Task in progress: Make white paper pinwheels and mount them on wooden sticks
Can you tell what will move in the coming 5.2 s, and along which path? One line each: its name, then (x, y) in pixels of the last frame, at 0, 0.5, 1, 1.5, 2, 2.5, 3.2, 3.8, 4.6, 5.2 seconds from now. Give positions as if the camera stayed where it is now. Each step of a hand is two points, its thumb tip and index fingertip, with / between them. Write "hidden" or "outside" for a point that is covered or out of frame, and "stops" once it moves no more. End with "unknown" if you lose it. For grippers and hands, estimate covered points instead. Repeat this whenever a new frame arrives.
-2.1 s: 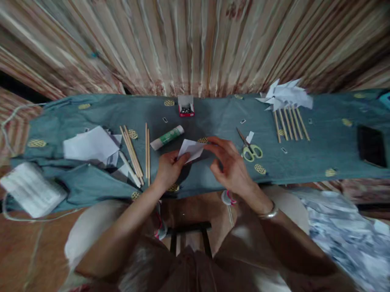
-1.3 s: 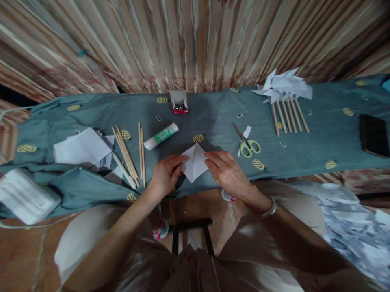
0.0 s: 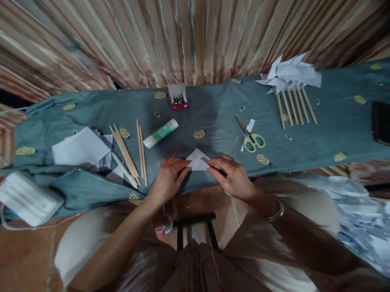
white paper square: (197, 161) (198, 161) (198, 160) (196, 159) (197, 159) (197, 159) (197, 159) (197, 160) (184, 158) (178, 148)
left hand: (190, 167)/(192, 166) (189, 164)/(191, 156) (189, 161)/(190, 154) (204, 183)/(207, 163) (205, 184)/(205, 162) (206, 186)/(205, 163) (207, 186)/(204, 163) (180, 189)/(178, 169) (168, 158)/(172, 153) (174, 145)/(175, 145)
right hand: (210, 168)/(206, 166) (209, 163)/(208, 161) (209, 161)/(209, 160) (208, 160)/(209, 159) (208, 160)/(208, 157) (208, 159)/(208, 156) (209, 174)/(201, 169) (230, 177)/(218, 170) (201, 167)/(196, 168) (189, 143)/(192, 147)

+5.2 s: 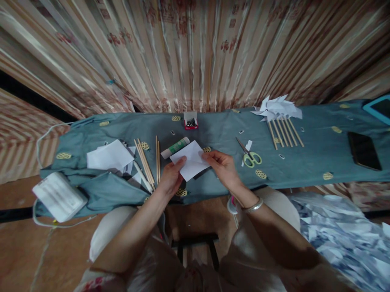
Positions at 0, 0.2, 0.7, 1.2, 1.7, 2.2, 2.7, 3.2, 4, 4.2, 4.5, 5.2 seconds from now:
white paper square: (191, 160) (189, 159) (188, 162) (190, 165) (193, 162) (195, 157) (205, 155) (190, 146) (185, 142) stops
green-handled scissors: (249, 154) (249, 154) (249, 154) (248, 153) (247, 152) (231, 150) (225, 148) (217, 152) (207, 173) stops
left hand: (189, 156)/(189, 157) (188, 154)/(187, 156) (186, 156)/(184, 159) (187, 158)/(186, 163) (192, 158)/(190, 158) (194, 152)/(192, 152) (199, 153)/(202, 152) (189, 145)/(188, 149) (182, 141)/(182, 146) stops
right hand: (201, 155)/(202, 158) (199, 156)/(202, 154) (204, 153)/(204, 152) (232, 147)/(229, 147) (251, 160)/(253, 156) (226, 159)/(225, 148) (212, 154)/(215, 150) (209, 154)/(207, 153) (202, 181)/(201, 180) (202, 180)/(200, 179) (201, 183)/(200, 180) (201, 183)/(200, 180)

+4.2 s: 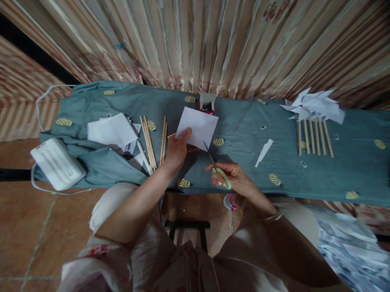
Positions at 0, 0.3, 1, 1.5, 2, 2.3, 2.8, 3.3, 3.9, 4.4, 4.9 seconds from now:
white paper square: (197, 128) (197, 128) (198, 131) (200, 132) (201, 133) (202, 133) (203, 134) (203, 135) (203, 135) (194, 128) (217, 160)
green-handled scissors: (216, 169) (216, 169) (216, 168) (217, 167) (217, 166) (216, 165) (217, 165) (216, 165) (217, 165) (231, 164) (245, 140)
left hand: (194, 127)/(194, 133) (193, 127)/(194, 133) (195, 129)/(195, 133) (197, 130)/(195, 135) (199, 131)/(197, 135) (199, 132)/(198, 137) (200, 134)/(198, 137) (201, 134)/(199, 138) (202, 134)/(199, 137) (190, 127)/(189, 129) (218, 156)/(213, 158)
right hand: (211, 175)/(207, 173) (209, 179)/(207, 174) (208, 178)/(207, 174) (208, 177)/(207, 173) (208, 176)/(207, 172) (208, 176)/(207, 172) (207, 176)/(208, 172) (207, 175)/(208, 171) (208, 174)/(208, 172) (224, 171)/(218, 169) (224, 147)/(230, 142)

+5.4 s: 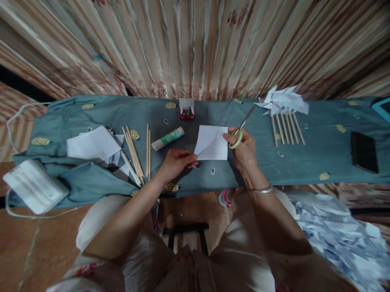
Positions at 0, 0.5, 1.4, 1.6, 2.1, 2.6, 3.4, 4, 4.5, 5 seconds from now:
white paper square: (211, 143) (198, 140) (173, 129) (173, 130) (174, 130) (173, 131) (173, 131) (175, 132) stops
green-handled scissors: (240, 130) (224, 133) (196, 167) stops
right hand: (223, 134)/(229, 131) (208, 133)/(214, 133) (188, 174)/(188, 173) (189, 173)/(188, 173) (188, 175)/(189, 173) (187, 175)/(189, 173) (187, 176)/(188, 172) (186, 176)/(188, 171) (185, 174)/(189, 171) (184, 174)/(189, 171)

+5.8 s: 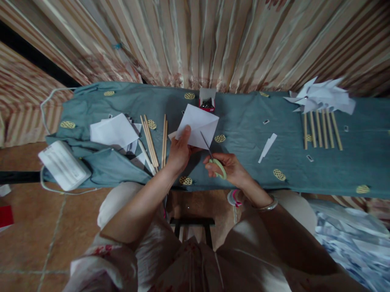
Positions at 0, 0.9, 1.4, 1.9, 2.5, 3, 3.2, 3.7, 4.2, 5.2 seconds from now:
white paper square: (197, 126) (192, 123) (204, 134) (212, 141) (203, 137) (198, 114) (192, 109) (180, 101) (189, 112) (189, 112)
green-handled scissors: (213, 159) (213, 161) (248, 136) (238, 135) (231, 146) (224, 154) (212, 160) (208, 157) (205, 159) (205, 158)
left hand: (190, 124)/(194, 125) (185, 120)/(188, 123) (200, 127)/(198, 131) (199, 128)/(209, 134) (211, 146)/(206, 139) (206, 124)/(200, 127) (201, 119)/(195, 120) (189, 112)/(185, 118) (194, 123)/(192, 128) (193, 123)/(191, 129)
right hand: (202, 168)/(205, 166) (204, 169)/(206, 171) (231, 142)/(232, 139) (222, 143)/(226, 138) (211, 148)/(219, 145) (212, 154)/(211, 154) (201, 165)/(200, 161) (197, 162)/(195, 158) (194, 165)/(194, 164) (193, 167)/(194, 164)

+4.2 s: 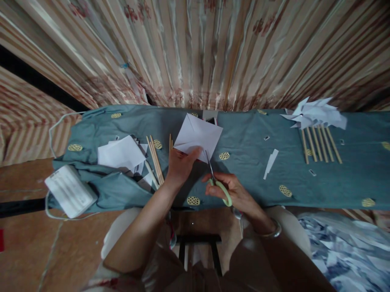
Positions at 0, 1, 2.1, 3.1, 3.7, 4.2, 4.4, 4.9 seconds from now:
white paper square: (198, 137) (198, 137) (202, 139) (203, 140) (194, 134) (226, 166) (235, 163) (243, 151)
green-handled scissors: (215, 181) (215, 180) (216, 177) (216, 176) (215, 181) (260, 156) (270, 153) (278, 149)
left hand: (203, 147)/(201, 152) (202, 147)/(200, 153) (206, 150)/(203, 153) (208, 151)/(204, 152) (201, 143)/(198, 143) (224, 173)/(224, 167) (226, 171)/(223, 172) (225, 159)/(226, 155)
right hand: (206, 189)/(203, 185) (204, 191)/(204, 185) (204, 186)/(205, 183) (204, 187)/(207, 182) (206, 193)/(207, 187) (240, 159)/(244, 152) (248, 155)/(253, 150) (257, 148)/(264, 147)

